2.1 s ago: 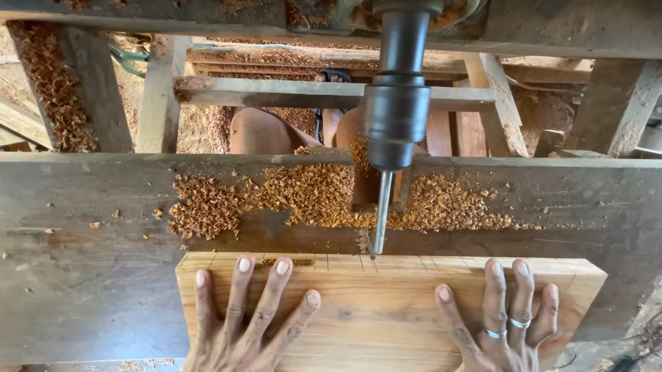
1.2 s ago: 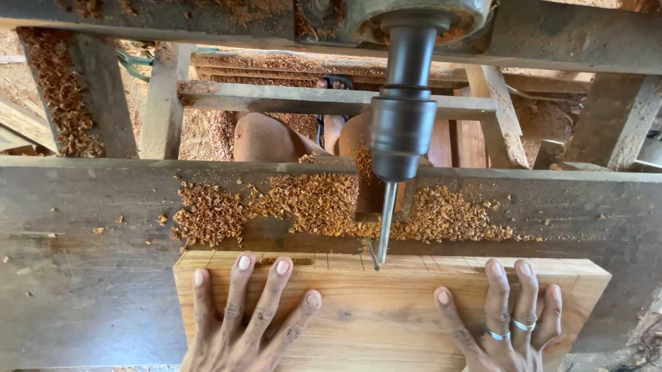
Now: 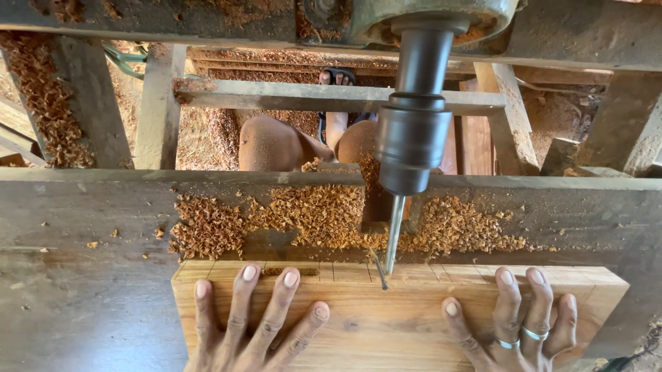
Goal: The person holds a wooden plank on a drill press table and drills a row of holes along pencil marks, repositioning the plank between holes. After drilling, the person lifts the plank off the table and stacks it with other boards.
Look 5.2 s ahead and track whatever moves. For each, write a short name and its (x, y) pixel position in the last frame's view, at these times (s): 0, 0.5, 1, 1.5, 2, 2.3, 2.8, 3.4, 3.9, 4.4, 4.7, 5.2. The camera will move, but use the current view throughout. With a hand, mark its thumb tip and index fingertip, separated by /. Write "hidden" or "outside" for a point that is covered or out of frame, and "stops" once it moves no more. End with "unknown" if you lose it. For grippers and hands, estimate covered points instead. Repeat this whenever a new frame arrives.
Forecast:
light wooden plank with pencil marks: (391, 327) (393, 327) (391, 320) (396, 335) (383, 346) (380, 339) (378, 334) (374, 331) (369, 326) (371, 318) (385, 333) (373, 342)
left hand: (316, 352)/(322, 299) (325, 360)/(324, 299) (324, 346)/(325, 292) outside/(337, 299) outside/(330, 322) outside/(327, 315) (326, 359)/(329, 308) (325, 339)/(331, 306) (333, 343)/(329, 300) (333, 330)/(330, 294) outside/(332, 302) outside/(329, 318)
right hand: (445, 343)/(452, 294) (442, 349)/(451, 295) (443, 344)/(454, 289) outside/(453, 301) (424, 368)/(435, 314) (429, 360)/(434, 306) (427, 354)/(434, 302) (430, 345)/(431, 299) (438, 340)/(432, 297) (440, 323)/(438, 287) outside/(437, 302) (422, 363)/(430, 316)

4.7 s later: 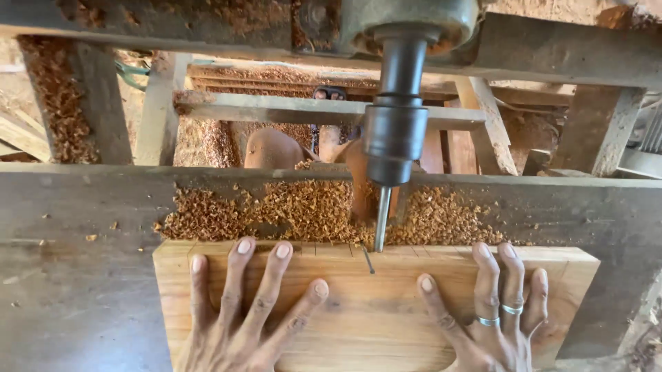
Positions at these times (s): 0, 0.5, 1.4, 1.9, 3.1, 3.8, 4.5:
light wooden plank with pencil marks: (370, 312) (361, 328) (359, 319) (360, 317) (360, 326) (358, 315) (362, 318)
left hand: (325, 357)/(319, 282) (321, 362)/(317, 303) (315, 347)/(318, 294) (314, 341)/(319, 291) (306, 331)/(316, 300) (304, 326)/(313, 289) (317, 340)/(319, 295)
right hand: (396, 352)/(419, 280) (408, 349)/(414, 301) (411, 339)/(416, 291) (405, 346)/(415, 292) (418, 318)/(410, 297) (414, 319)/(406, 281) (413, 336)/(414, 295)

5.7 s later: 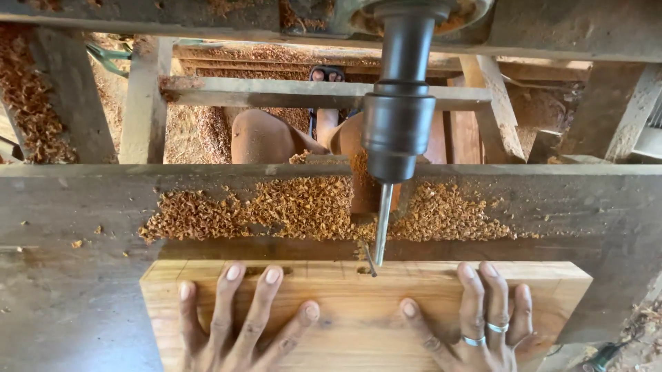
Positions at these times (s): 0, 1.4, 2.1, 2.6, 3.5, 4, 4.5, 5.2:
light wooden plank with pencil marks: (360, 324) (348, 316) (341, 308) (351, 310) (351, 322) (352, 321) (352, 319) (356, 327)
left hand: (308, 345)/(312, 296) (309, 334)/(307, 294) (309, 323)/(307, 284) (299, 321)/(311, 280) (307, 346)/(310, 294) (310, 352)/(310, 294) (308, 347)/(310, 291) (307, 341)/(315, 300)
right hand: (414, 331)/(404, 295) (406, 304)/(400, 293) (404, 303)/(399, 283) (415, 319)/(403, 279) (409, 333)/(400, 295) (409, 326)/(402, 293) (415, 325)/(403, 292) (405, 341)/(407, 302)

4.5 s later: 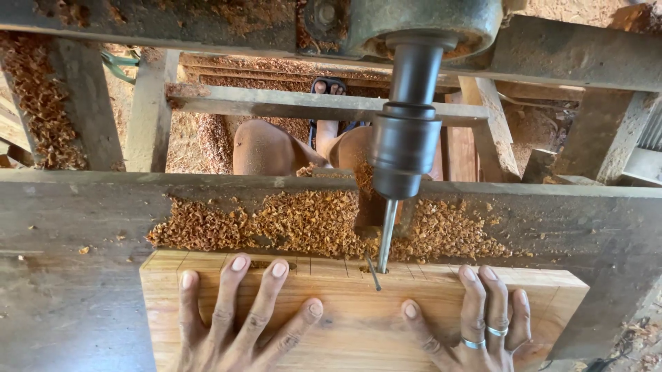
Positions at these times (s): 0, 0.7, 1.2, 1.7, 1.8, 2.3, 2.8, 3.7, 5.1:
light wooden plank with pencil marks: (356, 322) (359, 330) (356, 324) (358, 313) (357, 317) (358, 318) (357, 335) (352, 326) (342, 318)
left hand: (311, 349)/(315, 294) (309, 344)/(319, 303) (308, 342)/(319, 295) (317, 347)/(316, 284) (315, 344)/(318, 288) (317, 358)/(315, 294) (308, 364)/(309, 307) (301, 339)/(311, 300) (309, 323)/(310, 292)
right hand: (418, 329)/(406, 296) (407, 345)/(410, 306) (418, 327)/(410, 301) (417, 328)/(407, 287) (409, 336)/(407, 293) (409, 328)/(401, 292) (410, 334)/(396, 308) (405, 335)/(393, 299) (397, 317)/(391, 294)

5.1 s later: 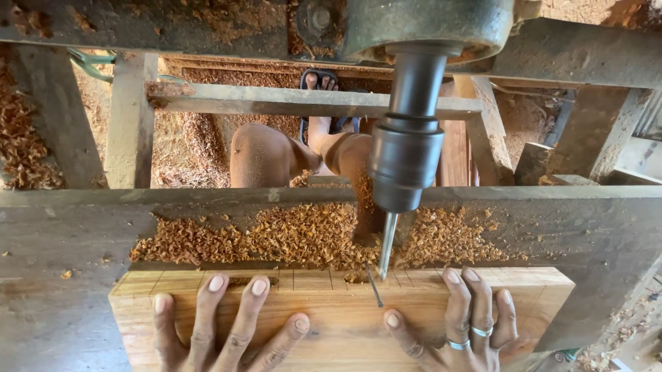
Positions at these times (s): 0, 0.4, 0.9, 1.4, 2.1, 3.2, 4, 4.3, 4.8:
light wooden plank with pencil marks: (337, 331) (340, 324) (346, 341) (343, 340) (342, 333) (342, 334) (340, 329) (336, 325) (368, 335)
left hand: (303, 335)/(303, 308) (304, 333)/(304, 303) (299, 368)/(302, 316) (300, 366)/(302, 315) (298, 356)/(303, 308) (302, 368)/(302, 309) (302, 369)/(298, 305) outside/(295, 305) outside/(315, 313)
right hand: (393, 325)/(388, 305) (396, 331)/(391, 299) (399, 335)/(388, 314) (395, 352)/(388, 316) (400, 336)/(390, 310) (394, 339)/(387, 308) (397, 327)/(382, 300) (394, 329)/(379, 299) (415, 345)/(398, 309)

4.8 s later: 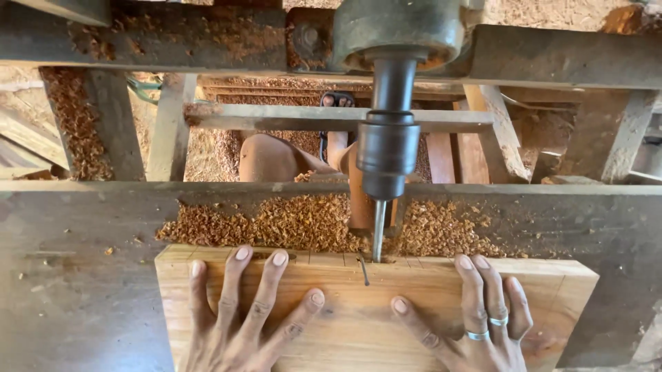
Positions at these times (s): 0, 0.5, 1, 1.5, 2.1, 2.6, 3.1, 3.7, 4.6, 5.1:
light wooden plank with pencil marks: (368, 316) (377, 323) (352, 329) (348, 328) (348, 325) (345, 322) (344, 318) (344, 316) (332, 331) (386, 320)
left hand: (321, 357)/(317, 292) (327, 360)/(331, 298) (309, 370)/(311, 309) outside/(306, 306) (308, 358)/(306, 301) (309, 354)/(305, 298) (307, 342)/(305, 296) (306, 333)/(305, 292) (283, 320)/(280, 302) (261, 296)/(232, 250)
right hand: (415, 329)/(397, 293) (417, 346)/(411, 301) (424, 365)/(439, 305) (424, 369)/(437, 306) (428, 367)/(439, 303) (425, 359)/(434, 295) (428, 345)/(434, 290) (436, 332)/(436, 287) outside/(434, 352) outside

